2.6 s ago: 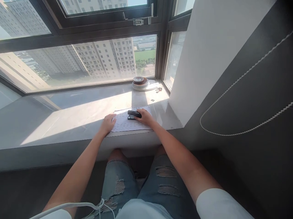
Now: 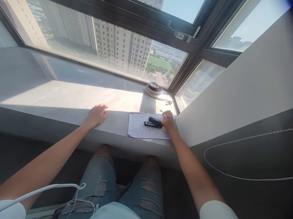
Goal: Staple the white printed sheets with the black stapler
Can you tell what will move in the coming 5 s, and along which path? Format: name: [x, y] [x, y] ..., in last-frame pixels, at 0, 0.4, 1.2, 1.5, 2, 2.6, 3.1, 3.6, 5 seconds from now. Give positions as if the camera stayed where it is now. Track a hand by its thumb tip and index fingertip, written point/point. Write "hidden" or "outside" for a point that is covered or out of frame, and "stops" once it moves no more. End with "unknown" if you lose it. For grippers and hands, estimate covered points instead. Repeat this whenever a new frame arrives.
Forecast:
black stapler: [154, 123] [154, 123] [127, 115] [140, 112] [155, 118] [151, 118] [154, 118] [160, 119] [151, 116]
white printed sheets: [147, 126] [147, 126] [124, 120] [129, 121] stops
left hand: [106, 111]/[108, 108] [106, 111]/[108, 108] [109, 111]/[113, 105] [117, 118]/[120, 105] [141, 124]/[142, 118] [140, 126]/[148, 123] [139, 126]/[147, 124] [140, 126]/[147, 125] [97, 110]/[96, 106]
right hand: [164, 117]/[160, 116] [159, 115]/[157, 113] [125, 116]/[124, 111] [141, 113]/[140, 109] [153, 121]/[151, 117] [149, 112]/[147, 115] [146, 113]/[146, 114] [161, 123]/[162, 121] [162, 114]/[161, 112]

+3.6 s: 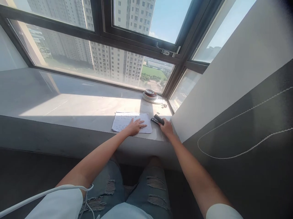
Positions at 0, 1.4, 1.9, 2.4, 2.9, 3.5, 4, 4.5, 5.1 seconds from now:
black stapler: [158, 120] [150, 118] [150, 118] [150, 118] [150, 118] [150, 118] [150, 118] [136, 116] [141, 121]
white printed sheets: [132, 123] [132, 123] [132, 123] [120, 122] [113, 119] [135, 125] stops
left hand: [141, 127]/[147, 126] [103, 115]/[102, 113] [103, 115]/[102, 113] [97, 113]/[101, 114] [93, 112]/[96, 113] [97, 114]/[97, 115] [98, 115]/[99, 116] [100, 116]/[100, 116] [127, 125]/[128, 122]
right hand: [159, 123]/[160, 122] [160, 115]/[159, 114] [155, 115]/[152, 116] unknown

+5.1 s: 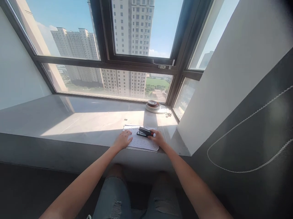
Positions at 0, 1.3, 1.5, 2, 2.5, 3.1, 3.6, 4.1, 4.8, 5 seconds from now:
left hand: [132, 138]/[132, 135] [133, 128]/[135, 130] [133, 128]/[135, 130] [135, 129]/[135, 127] unknown
right hand: [148, 136]/[147, 132] [152, 131]/[148, 130] [149, 136]/[148, 131] [149, 137]/[146, 133] [152, 135]/[144, 133] [149, 135]/[150, 132] [149, 135]/[149, 132] [154, 136]/[150, 133] [160, 124]/[160, 124] [159, 124]/[160, 123]

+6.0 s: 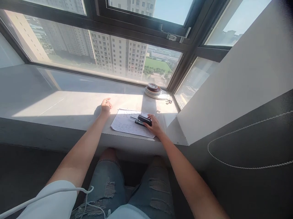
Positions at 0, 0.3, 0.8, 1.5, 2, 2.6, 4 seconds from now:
black stapler: [144, 121] [144, 121] [144, 121] [145, 121] [145, 121] [145, 121] [162, 124]
small strip of staples: [119, 108] [117, 110] [133, 116] [134, 117] hidden hidden hidden
left hand: [111, 100]/[112, 98] [117, 103]/[118, 101] [134, 117]/[134, 115] [138, 120]/[138, 119] [134, 124]/[134, 115] [138, 125]/[141, 115] [135, 125]/[136, 118]
right hand: [144, 122]/[146, 116] [144, 123]/[146, 117] [144, 123]/[147, 116] [144, 123]/[147, 118] [144, 122]/[147, 123] [144, 122]/[147, 123] [164, 127]/[163, 119]

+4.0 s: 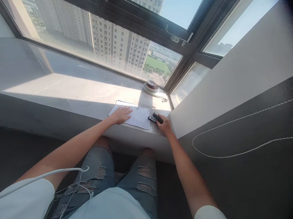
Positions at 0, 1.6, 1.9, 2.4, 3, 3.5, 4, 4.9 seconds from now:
black stapler: [156, 119] [158, 119] [157, 119] [156, 118] [156, 118] [154, 118] [154, 117] [141, 107]
left hand: [131, 116]/[133, 111] [149, 129]/[152, 121] [149, 130]/[153, 123] unknown
right hand: [158, 121]/[157, 114] [156, 110]/[154, 116] [154, 110]/[154, 116] [153, 109]/[152, 114] [153, 110]/[153, 114] [152, 112]/[151, 115] [156, 109]/[154, 113] [142, 110]/[144, 111]

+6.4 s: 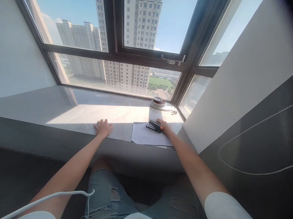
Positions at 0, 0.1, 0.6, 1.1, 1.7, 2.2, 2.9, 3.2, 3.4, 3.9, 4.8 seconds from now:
black stapler: [154, 127] [154, 127] [154, 127] [154, 127] [154, 127] [154, 127] [165, 129] stops
white printed sheets: [151, 134] [145, 132] [125, 132] [150, 134] stops
left hand: [111, 123]/[108, 121] [111, 123]/[108, 121] [105, 121]/[107, 123] [105, 123]/[107, 124] [112, 124]/[114, 123] [142, 127]/[144, 124] [142, 128]/[144, 124] [144, 128]/[145, 124] [145, 129]/[144, 123] [145, 130]/[143, 121] [145, 129]/[147, 124]
right hand: [158, 125]/[156, 122] [152, 123]/[151, 121] [137, 121]/[134, 118] [159, 125]/[158, 124] [164, 127]/[162, 126] [165, 123]/[164, 125] [160, 132]/[159, 126] [162, 126]/[159, 125] [165, 124]/[160, 125] [164, 126]/[159, 124] [159, 133]/[159, 131]

